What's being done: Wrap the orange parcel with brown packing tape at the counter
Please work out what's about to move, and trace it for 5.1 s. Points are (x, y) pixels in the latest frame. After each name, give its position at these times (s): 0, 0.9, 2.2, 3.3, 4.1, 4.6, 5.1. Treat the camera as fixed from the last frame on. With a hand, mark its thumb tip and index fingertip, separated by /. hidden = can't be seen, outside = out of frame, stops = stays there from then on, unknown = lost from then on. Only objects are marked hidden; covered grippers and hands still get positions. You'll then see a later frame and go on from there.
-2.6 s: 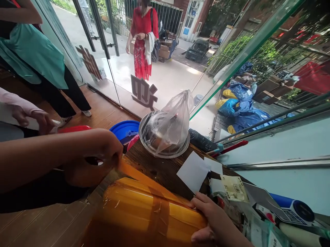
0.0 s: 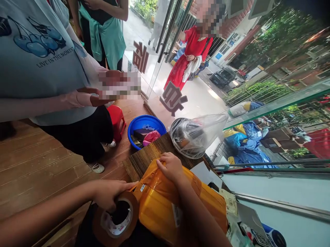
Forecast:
brown packing tape roll: (116, 218) (119, 214) outside outside outside outside (238, 246)
orange parcel: (180, 206) (181, 209) (184, 206) (191, 223) (186, 214) (181, 210) (193, 220)
left hand: (113, 208)/(140, 181) (113, 206)/(136, 189) (148, 234)/(172, 230) outside/(159, 234) (147, 224)/(152, 232) (143, 217)/(163, 229) unknown
right hand: (157, 160)/(158, 166) (96, 231)/(104, 221) outside outside outside outside outside

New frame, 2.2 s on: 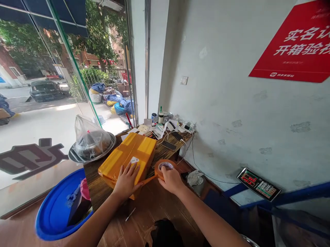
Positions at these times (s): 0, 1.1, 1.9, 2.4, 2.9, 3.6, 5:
brown packing tape roll: (166, 170) (166, 155) (175, 143) (159, 132) (150, 134) (149, 132) (119, 140)
orange parcel: (129, 158) (134, 156) (135, 157) (135, 160) (137, 153) (140, 145) (134, 149)
left hand: (141, 183)/(140, 167) (146, 183)/(139, 175) (136, 185)/(140, 180) (134, 189)/(136, 173) unknown
right hand: (159, 178)/(162, 172) (169, 161)/(169, 155) (176, 143)/(174, 142) (161, 137)/(163, 136) (155, 137)/(154, 137) (155, 134)/(154, 131) (150, 145)/(146, 142)

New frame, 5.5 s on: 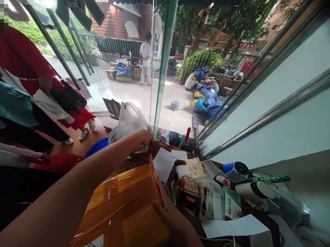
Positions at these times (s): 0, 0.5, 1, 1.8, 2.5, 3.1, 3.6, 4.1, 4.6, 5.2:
brown packing tape roll: (140, 152) (138, 152) (124, 161) (68, 184) (10, 238) (7, 216) outside outside outside outside
orange parcel: (123, 211) (122, 211) (110, 212) (110, 213) (114, 218) (117, 224) (114, 228) (101, 231) (91, 243) (94, 238)
left hand: (144, 144)/(149, 145) (152, 143)/(149, 142) (125, 156)/(135, 150) (69, 173)/(90, 169) (24, 218)/(53, 210) (7, 208)/(34, 204) outside/(27, 238) outside/(37, 224) outside/(38, 243) outside/(48, 235)
right hand: (154, 200)/(158, 177) (154, 199)/(156, 177) (138, 173)/(142, 155) (136, 172)/(138, 167) (129, 171)/(136, 166) (125, 172)/(133, 166) (117, 173)/(127, 168) (67, 210)/(75, 199) (54, 222)/(47, 216) outside

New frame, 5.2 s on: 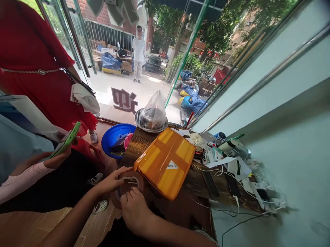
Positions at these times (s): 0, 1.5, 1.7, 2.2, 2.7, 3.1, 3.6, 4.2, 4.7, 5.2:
brown packing tape roll: (129, 188) (176, 224) (216, 236) (210, 199) (195, 201) (188, 207) (203, 201) (199, 207) (199, 218) (206, 222)
orange parcel: (166, 162) (167, 160) (166, 160) (168, 163) (166, 162) (173, 160) (173, 162) (174, 162) (171, 160) (175, 163)
left hand: (122, 181)/(133, 168) (147, 196)/(144, 184) (149, 193)/(145, 184) (149, 187)/(145, 185) (138, 174)/(138, 171) (157, 180)/(170, 168) (155, 183)/(165, 171) (194, 203)/(193, 200) (196, 204)/(191, 197) (193, 206)/(197, 200)
right hand: (121, 206)/(123, 202) (164, 236)/(175, 238) (195, 224)/(207, 234) (194, 201)/(203, 206) (188, 219)/(190, 207) (183, 225)/(184, 220) (198, 214)/(202, 215) (200, 210)/(197, 202) (171, 202)/(165, 174) (172, 205)/(166, 177)

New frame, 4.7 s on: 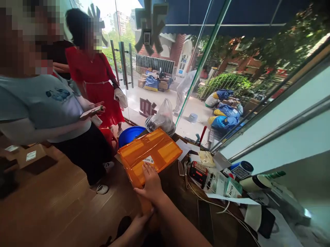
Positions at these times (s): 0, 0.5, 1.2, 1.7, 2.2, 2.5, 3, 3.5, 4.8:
brown packing tape roll: (151, 220) (158, 231) (166, 216) (165, 218) (169, 233) (172, 224) (192, 211) (200, 207) (200, 212)
small knife: (186, 174) (186, 174) (176, 186) (161, 203) (171, 184) (185, 193) (197, 190) stops
left hand: (154, 204)/(156, 200) (152, 205)/(160, 205) (152, 201)/(160, 207) (152, 200)/(160, 209) (160, 205)/(170, 219) (180, 220)/(177, 220) (201, 217)/(188, 206) (200, 203)/(199, 201) (197, 204)/(196, 205)

